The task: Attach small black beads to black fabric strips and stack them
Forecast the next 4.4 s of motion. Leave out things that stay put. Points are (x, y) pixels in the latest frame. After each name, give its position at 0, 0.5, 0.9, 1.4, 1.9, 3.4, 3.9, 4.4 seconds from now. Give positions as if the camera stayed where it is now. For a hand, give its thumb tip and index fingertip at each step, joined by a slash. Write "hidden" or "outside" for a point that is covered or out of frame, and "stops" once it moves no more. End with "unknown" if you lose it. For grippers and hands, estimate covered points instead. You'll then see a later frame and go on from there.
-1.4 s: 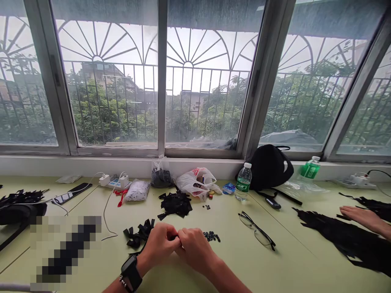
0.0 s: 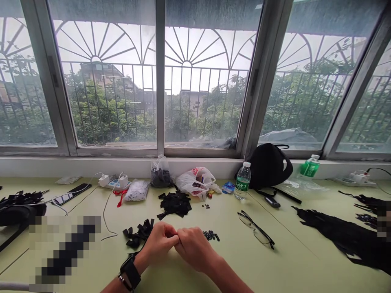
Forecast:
black fabric strip with bead: (169, 235) (169, 235) (176, 230) (176, 221) (176, 221) hidden hidden hidden
left hand: (177, 241)/(175, 247) (177, 241)/(176, 247) (180, 229)/(177, 238) (179, 219)/(178, 230) (176, 224)/(175, 235) (169, 227)/(167, 229) (167, 224)/(168, 222) (165, 214)/(168, 217)
right hand: (178, 238)/(182, 246) (178, 238)/(182, 246) (181, 229)/(182, 238) (180, 224)/(179, 233) (183, 227)/(184, 233) (210, 228)/(211, 231) (212, 226)/(214, 227) (204, 224)/(207, 229)

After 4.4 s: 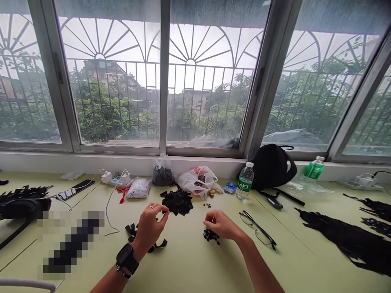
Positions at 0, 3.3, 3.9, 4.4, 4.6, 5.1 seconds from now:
black fabric strip: (165, 212) (178, 219) (177, 217) (180, 218) (180, 219) (178, 227)
small black bead: (205, 222) hidden hidden hidden (181, 222) (181, 227)
left hand: (167, 212)/(169, 215) (179, 216)/(181, 214) (177, 215)/(179, 214) (181, 220)/(183, 221) (180, 221)/(183, 225) (179, 229)/(183, 235)

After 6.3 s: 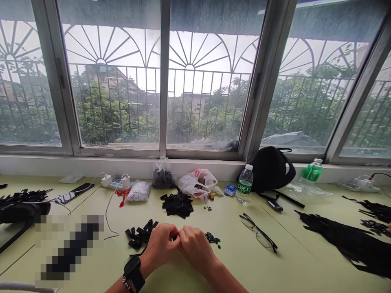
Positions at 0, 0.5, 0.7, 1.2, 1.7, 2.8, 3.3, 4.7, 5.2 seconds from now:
black fabric strip: (175, 238) (175, 231) (175, 225) (177, 221) (180, 223) hidden hidden hidden hidden
small black bead: hidden hidden hidden hidden hidden hidden hidden (204, 222) (201, 213)
left hand: (178, 239)/(176, 246) (181, 230)/(180, 239) (179, 222)/(177, 232) (179, 218)/(179, 229) (182, 221)/(183, 230) (178, 246)/(182, 243) (169, 231)/(176, 228) (172, 227)/(174, 218) (175, 223)/(177, 216)
right hand: (182, 238)/(181, 243) (184, 234)/(183, 239) (187, 228)/(187, 235) (185, 224)/(186, 236) (182, 227)/(179, 230) (214, 234)/(210, 235) (213, 229)/(207, 230) (205, 223)/(205, 225) (201, 214)/(202, 219)

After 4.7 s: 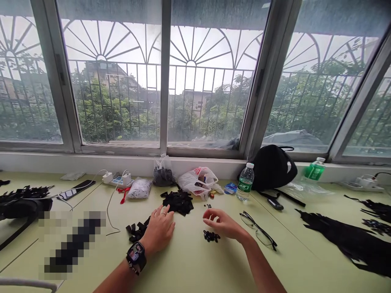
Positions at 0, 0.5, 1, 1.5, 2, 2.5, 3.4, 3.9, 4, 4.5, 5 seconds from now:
black fabric strip: hidden hidden (185, 211) (183, 220) (177, 224) (185, 223) (180, 225) (177, 233) stops
small black bead: (204, 219) (201, 211) hidden hidden hidden hidden (182, 229) hidden hidden hidden hidden
left hand: (172, 224)/(174, 216) (175, 220)/(177, 213) (180, 224)/(185, 213) (178, 222)/(176, 222) (186, 224)/(189, 233) (184, 224)/(189, 230) (181, 230)/(184, 238) (180, 234)/(179, 242) (181, 235)/(179, 244) (181, 236)/(179, 244) (180, 235)/(181, 241)
right hand: (205, 221)/(205, 222) (201, 211)/(202, 217) (188, 218)/(185, 209) (187, 217)/(186, 225) (182, 227)/(180, 228) (186, 219)/(188, 219) (186, 233)/(187, 237) (184, 235)/(185, 240) stops

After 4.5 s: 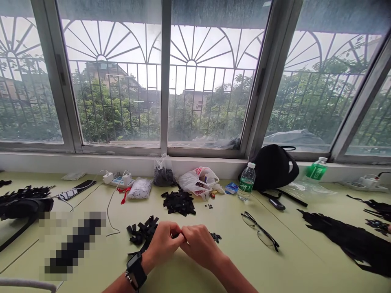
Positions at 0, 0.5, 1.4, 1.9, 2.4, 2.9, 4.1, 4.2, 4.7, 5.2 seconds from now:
black fabric strip: (176, 235) (175, 234) (181, 217) (181, 217) hidden hidden hidden hidden hidden hidden
left hand: (182, 236)/(180, 244) (181, 235)/(182, 242) (180, 217)/(180, 227) (183, 221)/(183, 231) (155, 223)/(165, 220) (173, 225)/(169, 225) (173, 230)/(175, 229) (173, 231)/(176, 230) stops
right hand: (183, 237)/(185, 242) (185, 235)/(187, 242) (184, 221)/(181, 223) (182, 222)/(183, 226) (198, 224)/(199, 225) (214, 236)/(214, 235) (209, 224)/(211, 228) (209, 226)/(210, 230) (206, 228)/(207, 231) (202, 225)/(202, 229)

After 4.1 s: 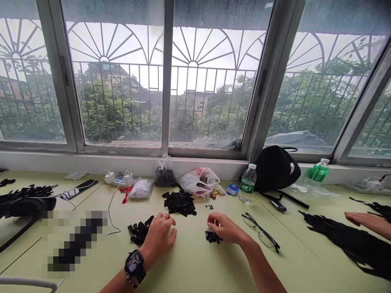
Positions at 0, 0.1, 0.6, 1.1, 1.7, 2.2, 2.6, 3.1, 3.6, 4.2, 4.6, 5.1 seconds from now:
black fabric strip: hidden hidden hidden hidden hidden (183, 218) (180, 232) (181, 227) (180, 225) (180, 224) (181, 224) (181, 228)
small black bead: hidden hidden hidden (201, 225) hidden hidden hidden hidden hidden (182, 230) stops
left hand: (174, 231)/(176, 229) (174, 231)/(177, 230) (175, 232)/(178, 231) (175, 233)/(178, 232) (176, 233)/(176, 230) (175, 231)/(177, 228) (177, 230)/(184, 225) (185, 229)/(187, 232) (184, 225)/(187, 228) (181, 225)/(184, 230) (181, 228)/(185, 233) (181, 233)/(184, 239)
right hand: (210, 225)/(211, 228) (209, 227)/(211, 230) (207, 229)/(208, 232) (203, 226)/(203, 229) (185, 228)/(182, 222) (188, 228)/(186, 233) (189, 235)/(183, 235) (189, 225)/(184, 226) (191, 224)/(187, 225) (186, 234)/(187, 238) stops

